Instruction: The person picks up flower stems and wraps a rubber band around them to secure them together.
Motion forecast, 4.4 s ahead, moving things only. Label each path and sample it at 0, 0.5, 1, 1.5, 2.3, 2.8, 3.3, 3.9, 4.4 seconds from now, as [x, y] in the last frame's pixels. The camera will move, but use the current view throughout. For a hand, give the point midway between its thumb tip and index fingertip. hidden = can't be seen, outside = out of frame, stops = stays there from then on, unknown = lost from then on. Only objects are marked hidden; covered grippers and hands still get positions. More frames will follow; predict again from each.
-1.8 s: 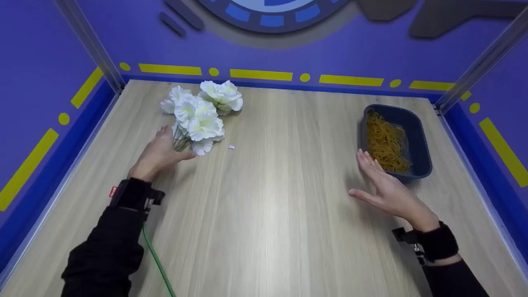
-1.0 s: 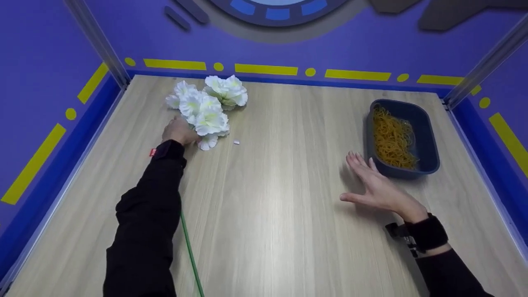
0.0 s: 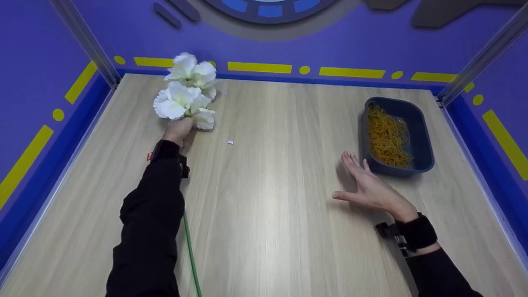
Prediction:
bunch of white flowers with green stems: [185, 106] [172, 93] [203, 113] [235, 141] [234, 137] [227, 135] [220, 134] [214, 134] [209, 133]
left hand: [198, 130] [202, 114] [240, 124] [270, 150] [270, 149] [263, 145] [258, 146] [251, 143] [246, 141]
right hand: [341, 178] [333, 178] [312, 178] [293, 186] [296, 193] [294, 195] [295, 191] [348, 147] [379, 147]

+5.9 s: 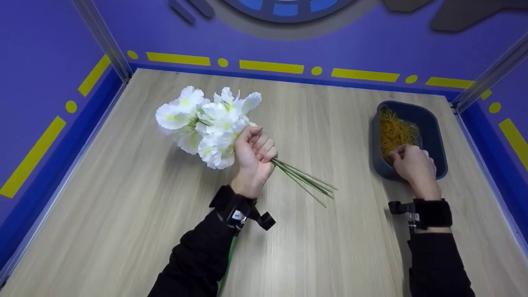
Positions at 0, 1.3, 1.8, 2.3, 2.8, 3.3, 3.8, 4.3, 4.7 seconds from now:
bunch of white flowers with green stems: [221, 131] [220, 132] [220, 131] [220, 131] [225, 131] [232, 132] [227, 131] [231, 131] [239, 132]
yellow rubber band: hidden [376, 150] [358, 170] [341, 183] [334, 184] [333, 184] [328, 188] [322, 183] [314, 180]
left hand: [258, 140] [257, 140] [257, 140] [257, 140] [261, 142] [269, 146] [265, 144] [268, 145] [276, 150]
right hand: [393, 158] [390, 137] [370, 161] [355, 177] [344, 174] [339, 171] [333, 176] [328, 174] [325, 173]

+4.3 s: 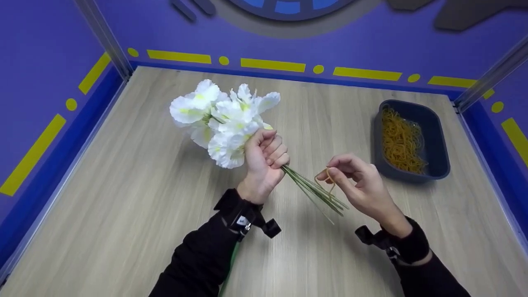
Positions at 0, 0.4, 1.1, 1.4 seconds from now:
yellow rubber band: [325, 182] [317, 179] [310, 179] [303, 177]
right hand: [331, 173] [328, 172] [318, 172] [309, 177]

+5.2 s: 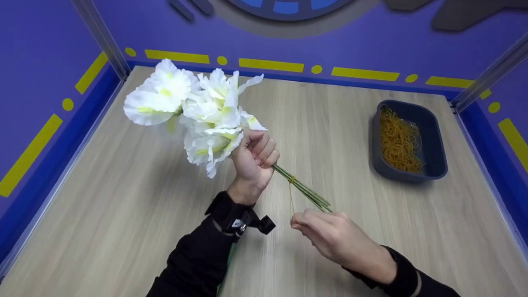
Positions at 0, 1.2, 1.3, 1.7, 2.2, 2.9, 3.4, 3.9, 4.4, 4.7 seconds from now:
bunch of white flowers with green stems: [212, 123] [230, 128] [226, 130] [211, 133] [220, 125] [232, 130] [223, 136] [211, 135] [203, 135] [196, 134]
yellow rubber band: [291, 184] [302, 188] [300, 184] [291, 177] [299, 181] [311, 193] [303, 186] [298, 183] [294, 181] [291, 177]
left hand: [259, 146] [267, 152] [263, 151] [252, 146] [264, 148] [273, 159] [264, 154] [258, 151] [254, 151] [249, 149]
right hand: [297, 228] [301, 187] [295, 195] [287, 215] [330, 193] [316, 174] [297, 197] [292, 211] [297, 222] [312, 219]

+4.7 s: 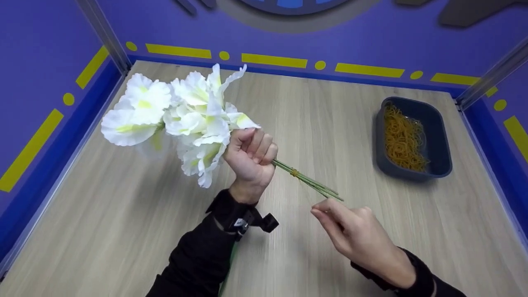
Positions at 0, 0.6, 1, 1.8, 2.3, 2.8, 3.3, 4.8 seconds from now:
bunch of white flowers with green stems: [199, 130] [195, 128] [195, 128] [197, 123] [206, 119] [232, 122] [238, 123] [222, 122]
yellow rubber band: [295, 174] [297, 167] [298, 166] [294, 164] [296, 170] [309, 189] [311, 194] [302, 179]
left hand: [253, 146] [248, 143] [248, 143] [246, 140] [253, 140] [277, 150] [281, 153] [266, 142]
right hand: [317, 217] [344, 199] [354, 192] [356, 186] [349, 189] [329, 197] [317, 197] [314, 197]

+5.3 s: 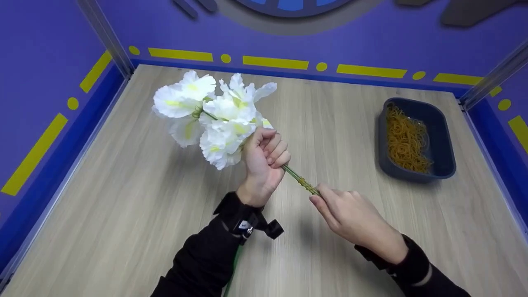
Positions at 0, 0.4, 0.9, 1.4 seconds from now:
bunch of white flowers with green stems: [229, 124] [240, 120] [258, 113] [310, 94]
yellow rubber band: [304, 182] [304, 188] [305, 186] [314, 177]
left hand: [271, 144] [279, 145] [298, 143] [324, 148]
right hand: [320, 204] [318, 209] [312, 206] [315, 195]

